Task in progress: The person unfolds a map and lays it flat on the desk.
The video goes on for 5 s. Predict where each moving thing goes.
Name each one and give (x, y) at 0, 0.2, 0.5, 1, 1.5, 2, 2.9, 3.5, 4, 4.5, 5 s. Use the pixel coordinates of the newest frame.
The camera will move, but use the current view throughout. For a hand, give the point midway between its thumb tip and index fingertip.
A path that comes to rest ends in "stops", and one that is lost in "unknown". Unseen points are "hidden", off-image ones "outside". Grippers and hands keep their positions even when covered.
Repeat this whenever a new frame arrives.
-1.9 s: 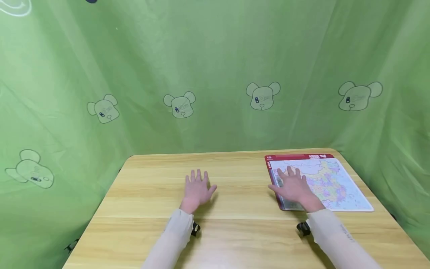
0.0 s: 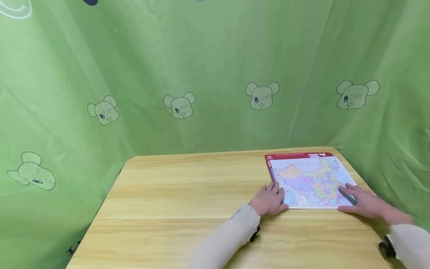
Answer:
red-edged map of China: (312, 179) (312, 179) (312, 179) (311, 180) (308, 181) (299, 181) (297, 182) (294, 182) stops
right hand: (347, 196) (347, 197) (347, 197) (350, 198) (351, 199) (343, 199) (341, 200) (339, 200) stops

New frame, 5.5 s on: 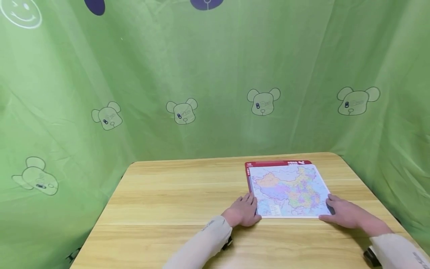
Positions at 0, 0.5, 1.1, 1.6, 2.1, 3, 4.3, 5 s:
red-edged map of China: (288, 189) (284, 188) (282, 189) (281, 188) (282, 188) (281, 189) (276, 190) (275, 190)
right hand: (331, 207) (328, 208) (326, 208) (326, 208) (326, 208) (326, 208) (321, 209) unknown

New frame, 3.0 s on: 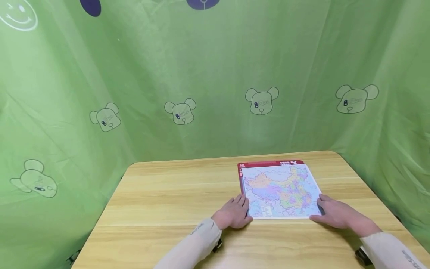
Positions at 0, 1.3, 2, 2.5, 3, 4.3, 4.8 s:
red-edged map of China: (278, 188) (274, 190) (273, 190) (272, 190) (272, 190) (263, 191) (258, 191)

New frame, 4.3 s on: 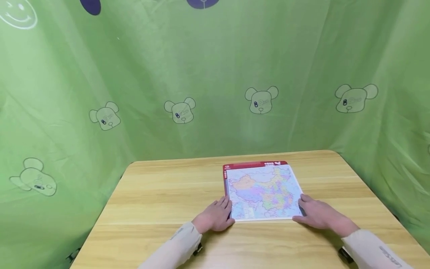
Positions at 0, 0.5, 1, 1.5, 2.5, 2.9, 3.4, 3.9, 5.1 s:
red-edged map of China: (261, 190) (256, 190) (252, 190) (247, 190) stops
right hand: (305, 208) (299, 208) (296, 208) (290, 208) (290, 207) (290, 208) (290, 208) (290, 208) (289, 204)

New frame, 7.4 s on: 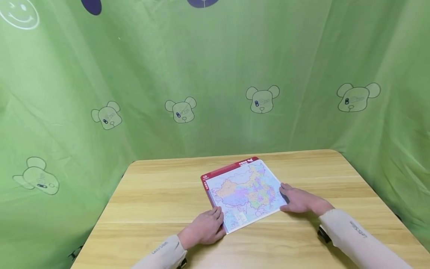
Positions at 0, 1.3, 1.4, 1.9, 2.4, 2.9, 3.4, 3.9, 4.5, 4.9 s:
left hand: (235, 219) (239, 224) (239, 224) (239, 226) (241, 226) (239, 218) (223, 194) (219, 192) (218, 195) (219, 197)
right hand: (289, 197) (287, 193) (287, 192) (286, 191) (286, 189) (287, 187) (286, 200) (278, 214) stops

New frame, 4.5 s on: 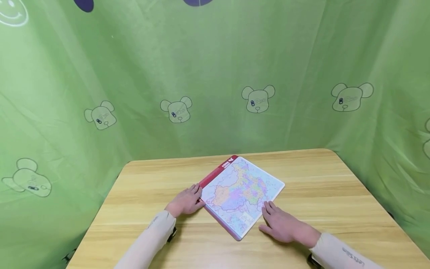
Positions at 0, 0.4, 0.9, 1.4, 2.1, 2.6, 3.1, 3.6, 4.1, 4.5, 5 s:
left hand: (215, 194) (215, 197) (216, 198) (216, 200) (215, 202) (216, 204) (216, 205) (217, 207) stops
right hand: (270, 215) (272, 213) (273, 209) (273, 207) (274, 204) (275, 203) stops

